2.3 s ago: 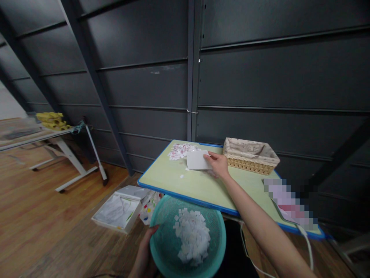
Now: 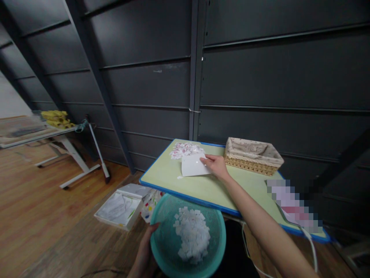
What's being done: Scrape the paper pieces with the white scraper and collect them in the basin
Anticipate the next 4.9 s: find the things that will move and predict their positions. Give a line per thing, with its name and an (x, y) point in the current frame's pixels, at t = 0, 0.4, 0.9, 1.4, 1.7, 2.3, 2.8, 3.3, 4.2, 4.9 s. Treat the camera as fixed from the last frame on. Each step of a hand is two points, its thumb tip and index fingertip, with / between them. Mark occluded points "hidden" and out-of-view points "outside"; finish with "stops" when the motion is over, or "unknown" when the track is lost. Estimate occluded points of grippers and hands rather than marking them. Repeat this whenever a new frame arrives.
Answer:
white scraper: (194, 165) (193, 166) (194, 171) (207, 159) (202, 159) (206, 159) (202, 158) (202, 156) (195, 159) (194, 162)
small white paper scraps: (180, 177) (181, 179) (187, 174) (192, 169) (191, 169) (192, 166) (193, 172) stops
left hand: (161, 223)/(164, 217) (160, 223)/(163, 218) (160, 223)/(163, 216) (164, 226)/(166, 219) (165, 227)/(166, 223) (164, 225)/(167, 222) (164, 224)/(166, 220) (165, 227)/(169, 222) (165, 227)/(164, 224) (165, 226)/(170, 224)
right hand: (202, 158)/(202, 156) (199, 161)/(199, 158) (202, 162)/(200, 160) (215, 152)/(215, 151) (209, 154)/(209, 152) (214, 153)/(214, 153) (210, 153)/(210, 152) (208, 153)/(207, 151) (203, 155)/(202, 153) (202, 157)/(200, 155)

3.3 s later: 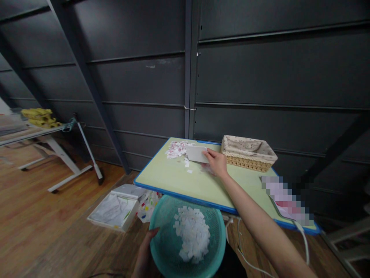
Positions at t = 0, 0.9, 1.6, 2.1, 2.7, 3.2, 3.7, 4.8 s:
white scraper: (198, 154) (191, 158) (190, 161) (192, 160) (196, 160) (198, 160) (195, 163) (194, 167)
small white paper scraps: (189, 171) (189, 171) (189, 171) (187, 171) (184, 177) (184, 177) (184, 177) (185, 183)
right hand: (205, 152)/(203, 149) (199, 154)/(198, 151) (198, 156)/(196, 154) (201, 154)/(199, 151) (206, 152)/(203, 149) (208, 152)/(205, 150) (203, 154)/(201, 152) (201, 156)/(200, 156)

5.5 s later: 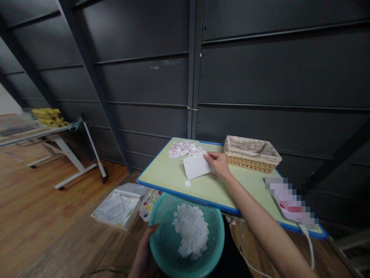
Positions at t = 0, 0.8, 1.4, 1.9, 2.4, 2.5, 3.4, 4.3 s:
white scraper: (197, 165) (196, 167) (198, 161) (194, 161) (194, 164) (193, 165) (202, 160) (202, 154)
small white paper scraps: (187, 183) (187, 183) (189, 175) (188, 173) (183, 177) (183, 180) (187, 174) (187, 174)
right hand: (204, 156)/(203, 155) (203, 157)/(202, 157) (207, 154)/(205, 152) (202, 156)/(201, 154) (201, 157)/(202, 155) (200, 158)/(200, 157) (209, 153)/(209, 152) (210, 149)/(211, 148)

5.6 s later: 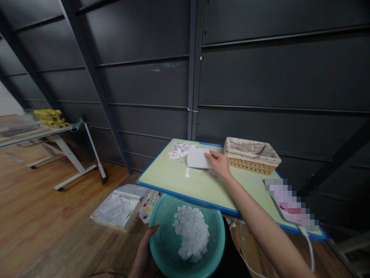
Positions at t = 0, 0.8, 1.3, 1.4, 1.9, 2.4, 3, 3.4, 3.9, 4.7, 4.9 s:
white scraper: (198, 158) (198, 160) (200, 159) (200, 161) (206, 163) (200, 164) (205, 164) (200, 165) (199, 162) (203, 163) (204, 165)

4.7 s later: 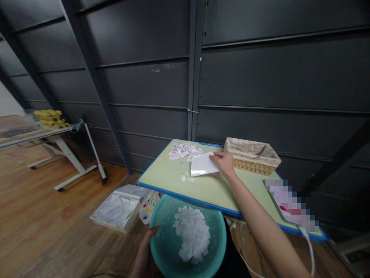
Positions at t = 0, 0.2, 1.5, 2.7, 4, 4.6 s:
white scraper: (203, 164) (205, 166) (197, 169) (202, 165) (204, 163) (200, 168)
small white paper scraps: (187, 178) (187, 178) (184, 180) (186, 182) (186, 182) (188, 187)
right hand: (211, 156)/(210, 157) (210, 158)/(209, 158) (203, 160)/(202, 161) (208, 158)/(207, 157) (211, 155)/(210, 154) (206, 159)/(205, 159)

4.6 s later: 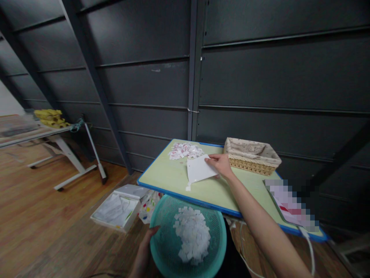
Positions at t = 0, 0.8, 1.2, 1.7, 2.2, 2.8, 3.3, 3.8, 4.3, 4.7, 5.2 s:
white scraper: (200, 168) (199, 169) (197, 165) (197, 168) (199, 167) (200, 169) (203, 160) (208, 165) (204, 165) (200, 164) (205, 167)
small white paper scraps: (188, 187) (188, 184) (186, 178) (185, 181) (189, 184) stops
right hand: (207, 159)/(205, 159) (204, 160)/(203, 159) (203, 158)/(203, 157) (204, 159)/(203, 159) (205, 159)/(204, 159) (206, 160)/(204, 160) (211, 154)/(210, 152) (214, 157)/(212, 157) (212, 159)/(211, 158) (208, 158)/(206, 157) (213, 161)/(212, 160)

